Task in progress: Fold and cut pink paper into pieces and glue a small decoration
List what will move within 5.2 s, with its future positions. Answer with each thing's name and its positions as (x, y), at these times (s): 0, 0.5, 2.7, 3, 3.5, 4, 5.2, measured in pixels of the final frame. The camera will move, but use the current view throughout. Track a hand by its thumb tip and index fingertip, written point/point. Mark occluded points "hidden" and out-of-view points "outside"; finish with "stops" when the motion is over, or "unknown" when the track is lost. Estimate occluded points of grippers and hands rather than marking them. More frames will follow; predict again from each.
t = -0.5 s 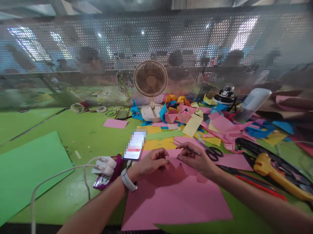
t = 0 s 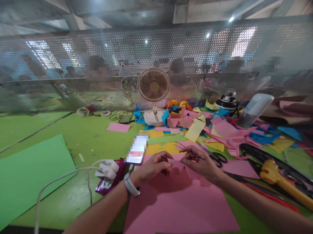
small pink paper cutout: (180, 168) (189, 177) (184, 169) (183, 165) (179, 166) (178, 168) (176, 170)
yellow hot glue gun: (282, 181) (282, 181) (264, 158) (220, 157) (205, 165) (207, 168) hidden
left hand: (173, 168)/(173, 163) (180, 185)/(175, 174) (172, 180)/(172, 169) (172, 177)/(171, 167) (171, 169)/(172, 165) (168, 171)/(169, 166) (169, 173)/(171, 166)
right hand: (182, 160)/(181, 152) (189, 155)/(184, 151) (261, 166)/(255, 160) (226, 165)/(212, 167) (205, 177)/(200, 176) (203, 180)/(198, 176) unknown

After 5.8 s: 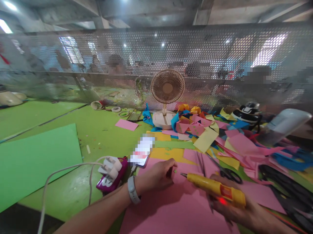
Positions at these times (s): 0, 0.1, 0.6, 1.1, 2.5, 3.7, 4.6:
small pink paper cutout: (181, 179) (182, 179) (182, 179) (182, 181) (182, 181) (182, 182) (186, 170)
yellow hot glue gun: (218, 190) (217, 189) (212, 187) (210, 186) (209, 187) (208, 187) (242, 185)
right hand: (212, 204)/(203, 181) (213, 205)/(203, 185) (209, 204)/(198, 188) (206, 202)/(200, 192) (203, 199)/(196, 188) (202, 198)/(196, 189) (236, 193)/(238, 182)

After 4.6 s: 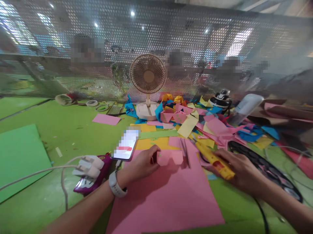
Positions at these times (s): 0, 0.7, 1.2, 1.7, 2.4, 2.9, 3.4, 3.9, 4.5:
small pink paper cutout: (170, 157) (169, 161) (170, 163) (170, 167) (170, 166) (170, 166) (170, 166) (170, 165) (175, 170)
metal tweezers: (185, 152) (185, 152) (186, 151) (171, 138) (168, 139) (168, 139) (168, 138) (181, 135) (184, 150)
yellow hot glue gun: (214, 161) (249, 164) (246, 168) stops
left hand: (158, 163)/(161, 157) (157, 167)/(161, 160) (157, 171)/(162, 165) (160, 174)/(162, 169) (158, 174)/(159, 169) (157, 174)/(158, 170) (158, 174)/(159, 170) (164, 179)/(161, 165) (168, 180)/(165, 168)
right hand: (211, 168)/(212, 159) (245, 159)/(241, 155) (187, 162)/(189, 164) (176, 135)/(177, 137) (165, 141)/(163, 141) (165, 142)/(163, 141) (166, 139)/(164, 140) (181, 134)/(181, 130) (183, 148)/(183, 144)

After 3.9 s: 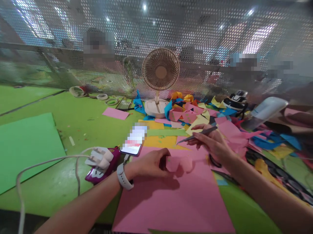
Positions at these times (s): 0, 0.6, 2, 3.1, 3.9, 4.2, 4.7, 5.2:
small pink paper cutout: (179, 164) (185, 170) (187, 180) (189, 178) (184, 167) (181, 161) (183, 157) (189, 158)
metal tweezers: (197, 135) (199, 151) (197, 155) (197, 155) (197, 148) (197, 146) (200, 143) (205, 134)
left hand: (173, 178)/(169, 163) (177, 179)/(174, 166) (176, 194)/(177, 175) (179, 181)/(181, 176) (182, 169)/(179, 159) (180, 164)/(176, 151) (180, 161)/(177, 161) (175, 156)/(174, 158)
right hand: (194, 134)/(193, 130) (195, 148)/(195, 144) (192, 152)/(193, 150) (193, 152)/(194, 150) (185, 160)/(184, 153) (184, 160)/(183, 154) (189, 152)/(189, 143) (207, 135)/(194, 129)

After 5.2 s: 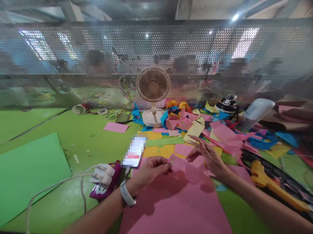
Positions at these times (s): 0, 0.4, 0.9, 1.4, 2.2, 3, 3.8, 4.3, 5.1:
small pink paper cutout: (185, 168) (187, 170) (185, 169) (182, 167) (182, 167) (183, 166) (181, 159) (178, 159) (172, 151)
metal tweezers: (196, 144) (190, 150) (181, 146) (177, 141) (178, 142) (179, 142) (181, 172) stops
yellow hot glue gun: (272, 183) (272, 183) (272, 183) (272, 183) (272, 183) (272, 183) hidden hidden (203, 164)
left hand: (172, 166)/(171, 168) (174, 171)/(173, 174) (174, 170)/(173, 174) (172, 166)/(172, 171) (172, 166)/(171, 171) (171, 165)/(170, 168) (167, 159)/(169, 164) (165, 157)/(168, 161) (162, 152)/(165, 154)
right hand: (199, 143)/(189, 138) (191, 146)/(183, 149) (180, 145)/(177, 147) (173, 143)/(171, 145) (175, 143)/(173, 142) (176, 145)/(173, 144) unknown

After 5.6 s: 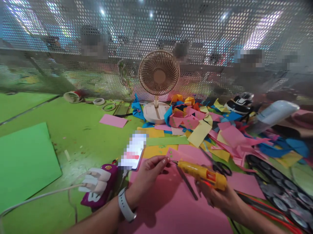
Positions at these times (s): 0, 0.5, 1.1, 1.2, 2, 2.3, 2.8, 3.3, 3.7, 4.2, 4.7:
small pink paper cutout: (179, 157) (179, 156) (180, 156) (180, 156) (180, 156) (180, 156) (181, 157) (173, 149) (168, 144) (166, 144) (165, 143)
metal tweezers: (187, 181) (187, 181) (187, 181) (187, 181) (187, 181) (187, 181) (187, 181) (187, 181) (183, 173) (195, 156) (183, 152)
yellow hot glue gun: (204, 175) (203, 174) (204, 174) (203, 174) (203, 175) (203, 175) (229, 180) (277, 191) (287, 200) stops
left hand: (169, 160)/(172, 162) (170, 160)/(172, 162) (169, 160)/(172, 161) (169, 161)/(172, 162) (168, 161)/(172, 162) (169, 161)/(172, 163) (167, 159)/(168, 159) (159, 151)/(159, 149) (155, 149)/(154, 147) (152, 148)/(153, 147) (152, 148)/(152, 146)
right hand: (198, 182)/(194, 180) (196, 181)/(200, 187) (198, 181)/(201, 188) (197, 181)/(201, 188) (196, 180)/(201, 187) (195, 181)/(199, 187) (216, 186)/(217, 177) (279, 198)/(284, 190) (186, 183)/(190, 179) (196, 159)/(195, 155) (182, 151)/(181, 154)

